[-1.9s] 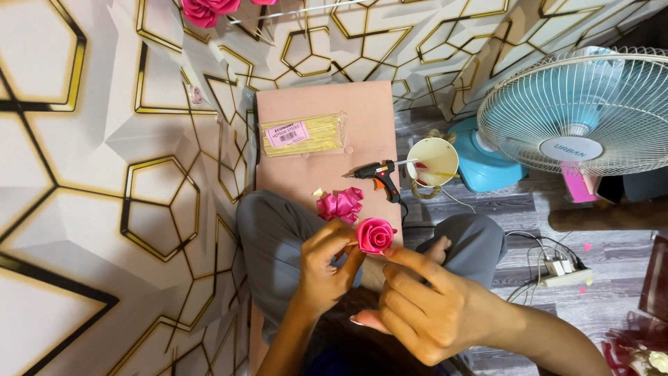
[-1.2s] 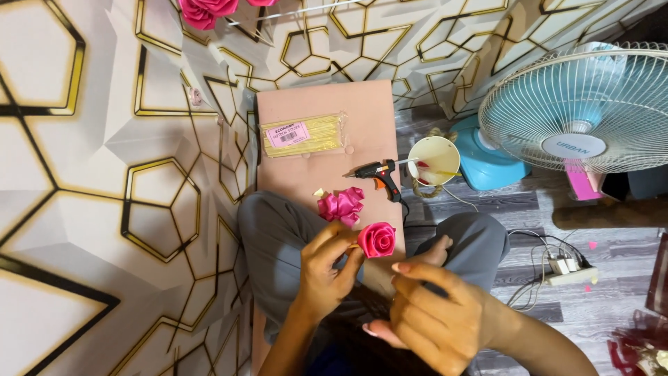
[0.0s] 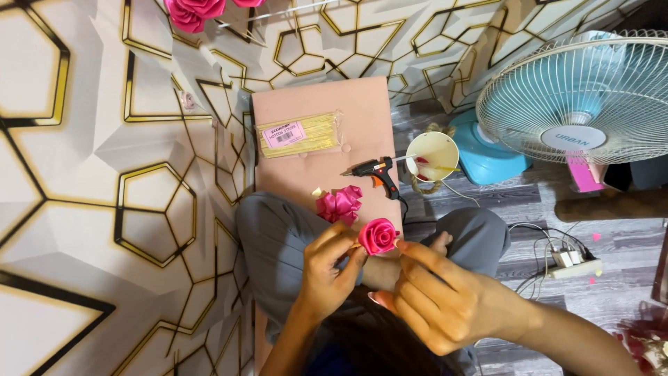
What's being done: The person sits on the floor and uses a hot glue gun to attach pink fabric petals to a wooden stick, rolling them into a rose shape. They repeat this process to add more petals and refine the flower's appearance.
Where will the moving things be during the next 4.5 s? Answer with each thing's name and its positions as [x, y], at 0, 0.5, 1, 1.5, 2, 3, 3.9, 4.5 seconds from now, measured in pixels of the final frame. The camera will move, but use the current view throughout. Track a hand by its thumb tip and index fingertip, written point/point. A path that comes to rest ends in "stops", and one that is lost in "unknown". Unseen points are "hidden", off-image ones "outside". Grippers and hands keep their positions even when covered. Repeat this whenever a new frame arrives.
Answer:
pink fabric rose on wooden stick: [377, 237] [381, 242] [386, 251] [389, 246] [387, 240] [390, 243] [386, 241] [390, 247]
left hand: [365, 244]/[367, 247] [369, 248]/[370, 253] [372, 251]/[377, 253] [366, 248]/[377, 233] stops
right hand: [367, 298]/[406, 287] [368, 325]/[410, 311] [401, 358]/[425, 335] [444, 342]/[446, 334] [482, 322]/[474, 322] [407, 261]/[412, 247] [413, 260]/[411, 250] [405, 259]/[407, 252]

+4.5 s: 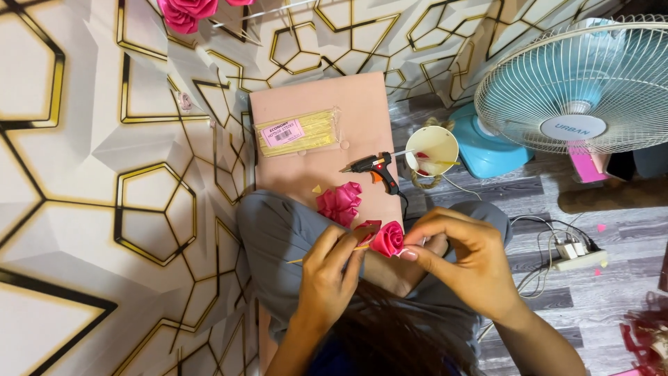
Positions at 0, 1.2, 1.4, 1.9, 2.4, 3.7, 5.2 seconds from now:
pink fabric rose on wooden stick: [387, 240] [388, 239] [386, 236] [378, 234] [381, 235] [358, 271] [272, 190]
pink fabric petal: [369, 228] [372, 226] hidden hidden hidden [376, 240] [310, 209]
left hand: [359, 241]/[373, 226] [361, 241]/[375, 225] [363, 242]/[373, 229] [368, 245]/[371, 249] [363, 242]/[369, 234] [361, 252]/[368, 244] [299, 212]/[306, 211]
right hand: [402, 251]/[404, 244] [407, 245]/[412, 243] [402, 240]/[409, 241] [427, 230]/[436, 229] [400, 244]/[404, 237] [395, 227]/[399, 219] [382, 185]/[403, 175]

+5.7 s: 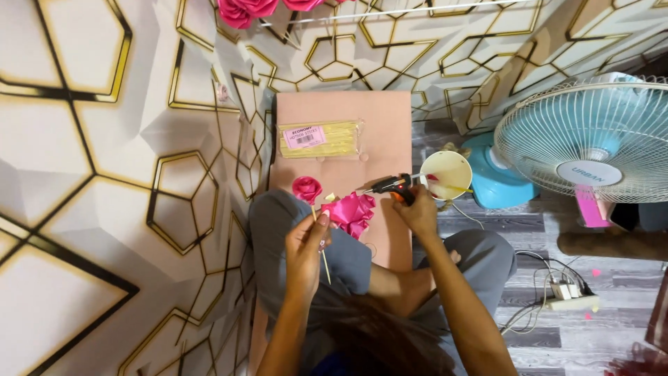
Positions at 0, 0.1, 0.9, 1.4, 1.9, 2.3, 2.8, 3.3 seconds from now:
pink fabric rose on wooden stick: [307, 190] [309, 189] [348, 180] [350, 182] [351, 183] [353, 184] [348, 183] [343, 182]
black and orange hot glue gun: [397, 186] [403, 188] [417, 183] stops
pink fabric petal: [337, 212] [340, 209] [371, 205] [369, 206] [368, 206] stops
left hand: [324, 217]/[333, 214] [327, 217]/[335, 214] [359, 206]/[368, 217] [359, 207]/[368, 220] [357, 206]/[366, 222] [357, 208]/[366, 221] [355, 207]/[365, 221] [349, 209]/[361, 210]
right hand: [392, 201]/[411, 190] [400, 201]/[416, 191] [414, 199]/[433, 184] [411, 201]/[431, 185] [413, 202]/[433, 186] [412, 202]/[432, 187] [415, 201]/[433, 186] [418, 198]/[437, 189]

